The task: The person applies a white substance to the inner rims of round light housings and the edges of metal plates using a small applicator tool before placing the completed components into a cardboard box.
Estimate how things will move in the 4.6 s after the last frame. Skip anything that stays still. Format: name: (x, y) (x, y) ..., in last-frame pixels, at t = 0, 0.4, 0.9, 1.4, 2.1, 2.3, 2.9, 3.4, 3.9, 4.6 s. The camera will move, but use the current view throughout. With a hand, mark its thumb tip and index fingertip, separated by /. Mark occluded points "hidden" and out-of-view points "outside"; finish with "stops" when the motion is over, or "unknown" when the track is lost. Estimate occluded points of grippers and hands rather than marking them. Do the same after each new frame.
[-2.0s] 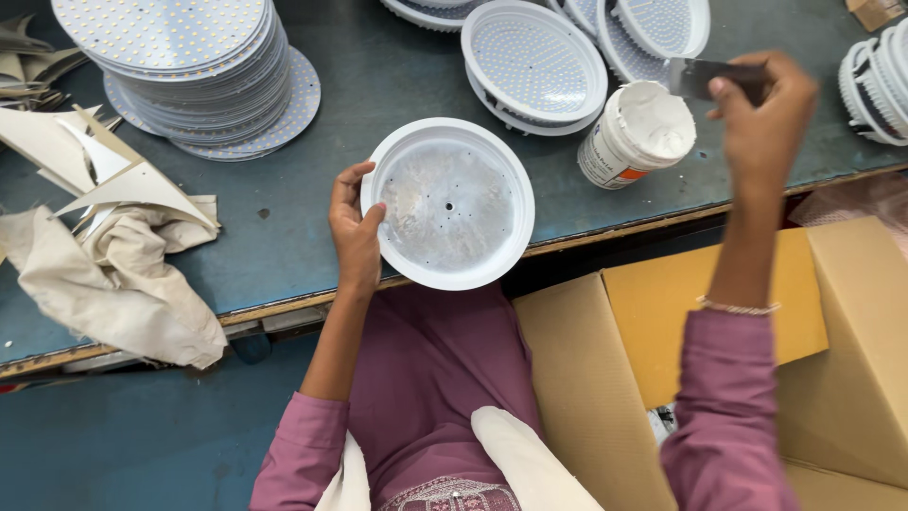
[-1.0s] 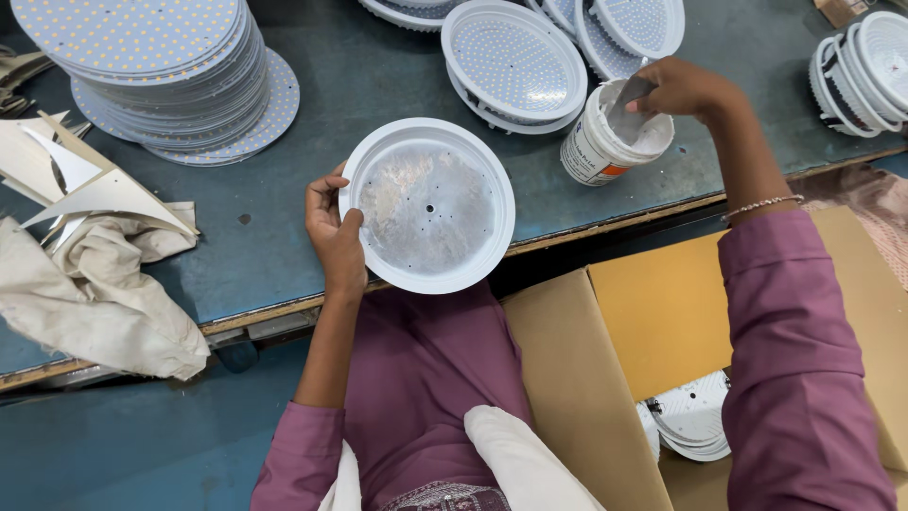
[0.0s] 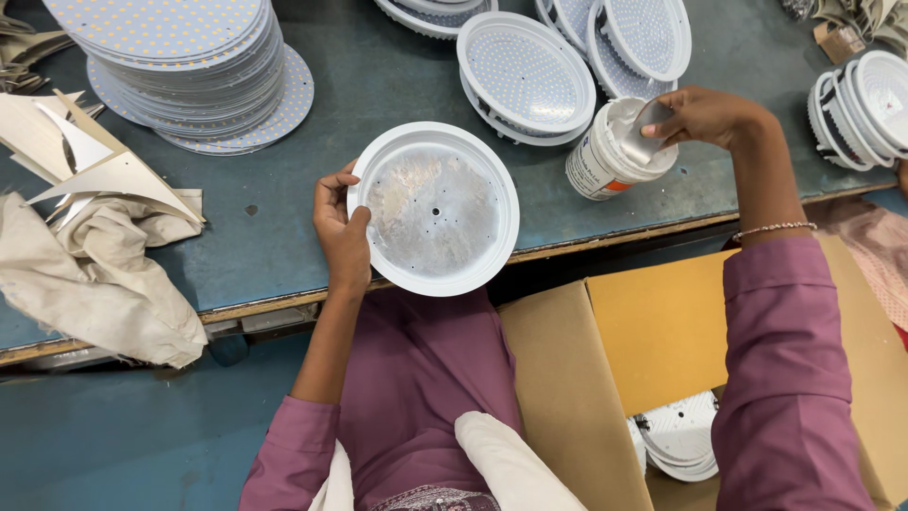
round white light housing: (434, 210) (432, 213) (434, 215) (439, 218) (436, 215) (436, 225) (447, 232) (467, 234) (459, 229) (457, 219)
flat metal scraper: (647, 132) (653, 129) (655, 125) (672, 122) (495, 187) (454, 200) (517, 213) (511, 166) (452, 200) (470, 268)
left hand: (368, 215)/(355, 180) (367, 214)/(355, 180) (369, 216)/(356, 183) (376, 189)/(363, 175) (367, 160)/(356, 198) (367, 171)/(354, 210) (395, 187)/(381, 222) (442, 197)/(435, 161) (431, 175)/(427, 147) (409, 159)/(415, 138)
right hand: (643, 131)/(639, 128) (648, 127)/(638, 117) (641, 125)/(648, 116) (669, 117)/(680, 107) (504, 196)/(501, 174) (458, 225)/(455, 197) (521, 208)/(522, 230) (501, 164)/(495, 168) (459, 207)/(446, 178) (503, 280)/(476, 267)

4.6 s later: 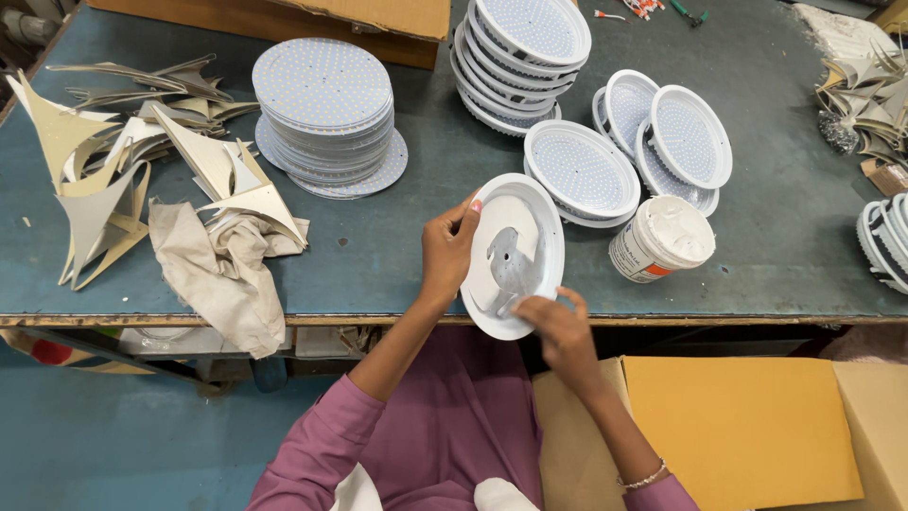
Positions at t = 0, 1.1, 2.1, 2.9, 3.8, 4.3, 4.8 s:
flat metal scraper: (516, 302) (520, 295) (517, 224) (527, 230) (531, 260) (561, 239) (549, 241)
left hand: (479, 203)/(484, 189) (504, 225)/(503, 202) (471, 222)/(472, 205) (467, 225)/(468, 210) (465, 231)/(466, 214) (472, 234)/(473, 215) (473, 234)/(474, 215)
right hand: (544, 318)/(521, 301) (509, 297)/(516, 291) (527, 236)/(514, 219) (531, 237)/(521, 223) (533, 269)/(535, 254) (547, 237)/(552, 249) (535, 243)/(543, 244)

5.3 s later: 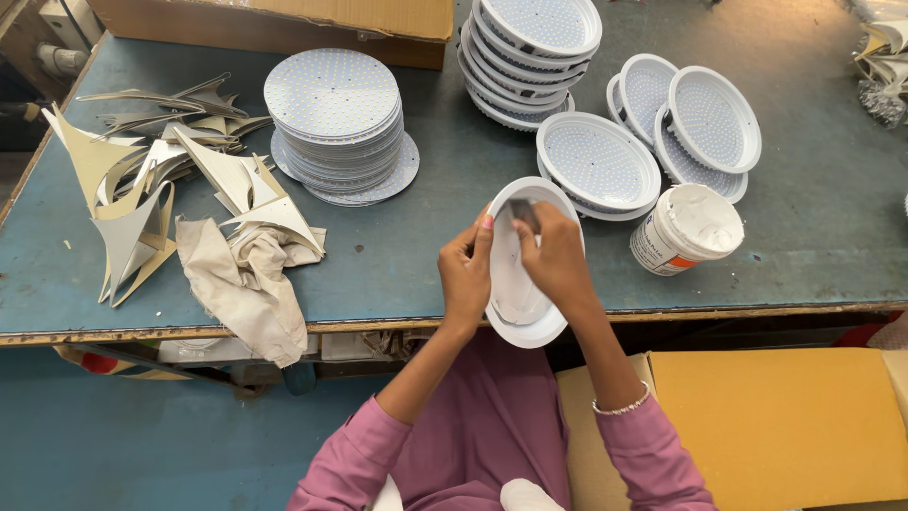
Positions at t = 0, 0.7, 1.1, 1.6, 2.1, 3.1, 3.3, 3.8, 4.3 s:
flat metal scraper: (524, 216) (564, 283) (515, 307) (512, 300) (571, 259) (556, 279) (526, 305) (493, 286) (547, 274)
left hand: (488, 219)/(493, 205) (480, 202)/(488, 198) (481, 203)/(485, 195) (477, 200)/(485, 196) (482, 208)/(487, 203) (478, 214)/(481, 206) (477, 214)/(480, 206) stops
right hand: (519, 224)/(523, 213) (574, 299)/(556, 276) (519, 317)/(516, 300) (540, 322)/(501, 303) (588, 277)/(570, 257) (559, 296)/(556, 277) (535, 314)/(530, 294) (514, 301)/(495, 273) (552, 286)/(546, 270)

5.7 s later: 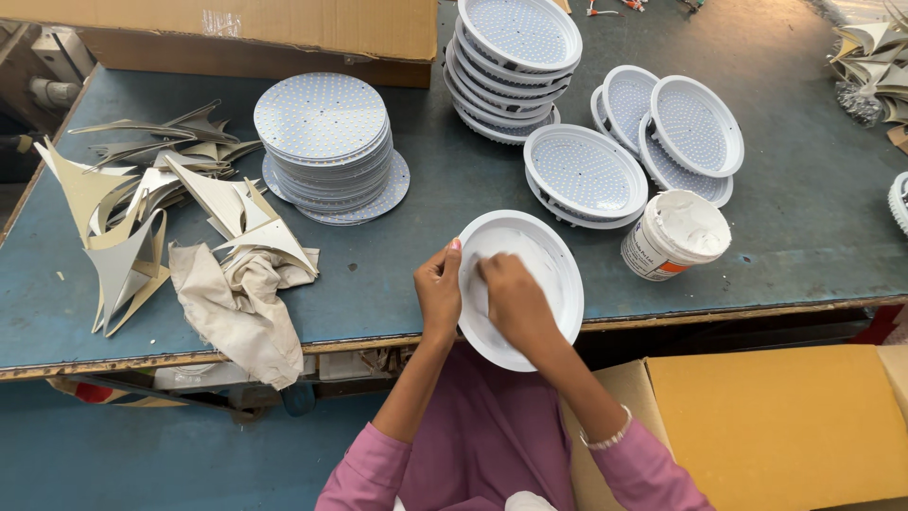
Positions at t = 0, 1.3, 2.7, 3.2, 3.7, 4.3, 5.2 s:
round white light housing: (516, 290) (496, 265) (449, 250) stops
flat metal scraper: (481, 267) (483, 290) (547, 247) (547, 249) (553, 248) (606, 250) (618, 268)
round metal LED plate: (321, 116) (321, 116) hidden hidden hidden (536, 312) (552, 335)
left hand: (455, 243)/(469, 247) (434, 220)/(447, 222) unknown
right hand: (496, 286)/(483, 265) (503, 303)/(487, 285) (545, 254)/(537, 248) (546, 257)/(538, 255) (554, 252)/(548, 247) (619, 264)/(599, 249) (630, 277)/(609, 259)

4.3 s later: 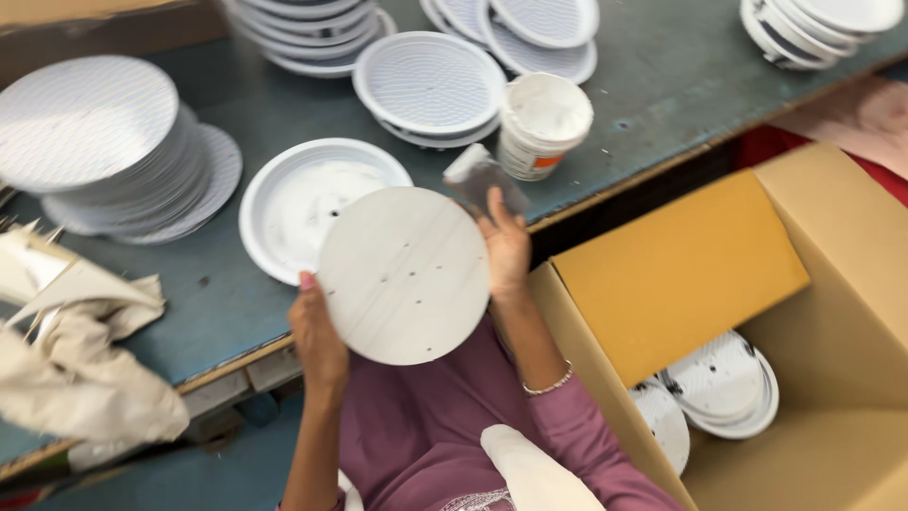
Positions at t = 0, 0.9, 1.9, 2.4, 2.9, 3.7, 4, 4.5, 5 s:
flat metal scraper: (484, 182) (493, 198) (481, 202) (554, 121) (542, 124) (546, 115) (547, 116) (561, 103) (449, 170)
round metal LED plate: (404, 275) (414, 296) (414, 305) (372, 309) (361, 309) (356, 309) (346, 308) (366, 279) (380, 258)
left hand: (303, 282)/(338, 299) (314, 295)/(377, 275) (324, 323)/(387, 278) (284, 328)/(359, 277) (268, 328)/(349, 278) (259, 330)/(346, 277) (248, 331)/(336, 275) (272, 297)/(344, 248) (314, 283)/(377, 231)
right hand: (498, 193)/(479, 182) (507, 205)/(483, 191) (491, 205)/(467, 199) (546, 126)/(545, 122) (549, 131)/(542, 124) (547, 125)/(535, 100) (545, 123)/(535, 99) (555, 106)/(559, 86) (457, 183)/(448, 155)

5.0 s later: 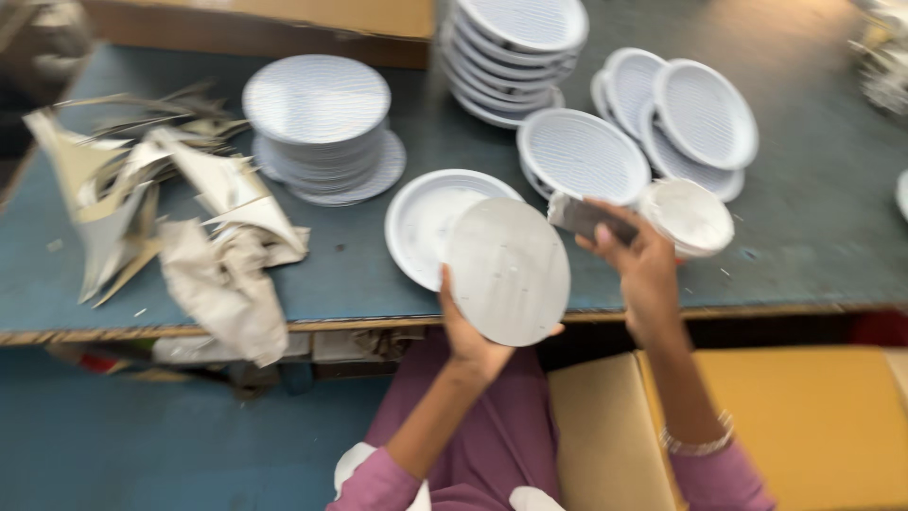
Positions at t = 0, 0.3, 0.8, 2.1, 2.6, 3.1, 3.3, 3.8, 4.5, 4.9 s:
flat metal scraper: (590, 220) (498, 262) (477, 298) (501, 291) (517, 325) (535, 289) (520, 332) (583, 278) (588, 288) (601, 295)
round metal LED plate: (508, 271) (506, 267) (492, 283) (502, 307) (497, 300) (495, 291) (476, 290) (510, 298) (535, 312) (552, 311)
left hand: (444, 272)/(501, 249) (459, 294)/(507, 266) (451, 303)/(500, 288) (465, 316)/(508, 308) (447, 306)/(494, 287) (435, 293)/(480, 267) (412, 291)/(450, 258) (460, 321)/(492, 288) (502, 349)/(535, 318) (548, 368)/(547, 305)
right hand: (596, 233)/(593, 208) (505, 286)/(504, 249) (494, 336)/(478, 294) (516, 297)/(505, 277) (532, 336)/(521, 313) (551, 318)/(534, 285) (538, 348)/(524, 315) (578, 277)/(574, 273) (579, 284)/(580, 285) (585, 288)/(583, 292)

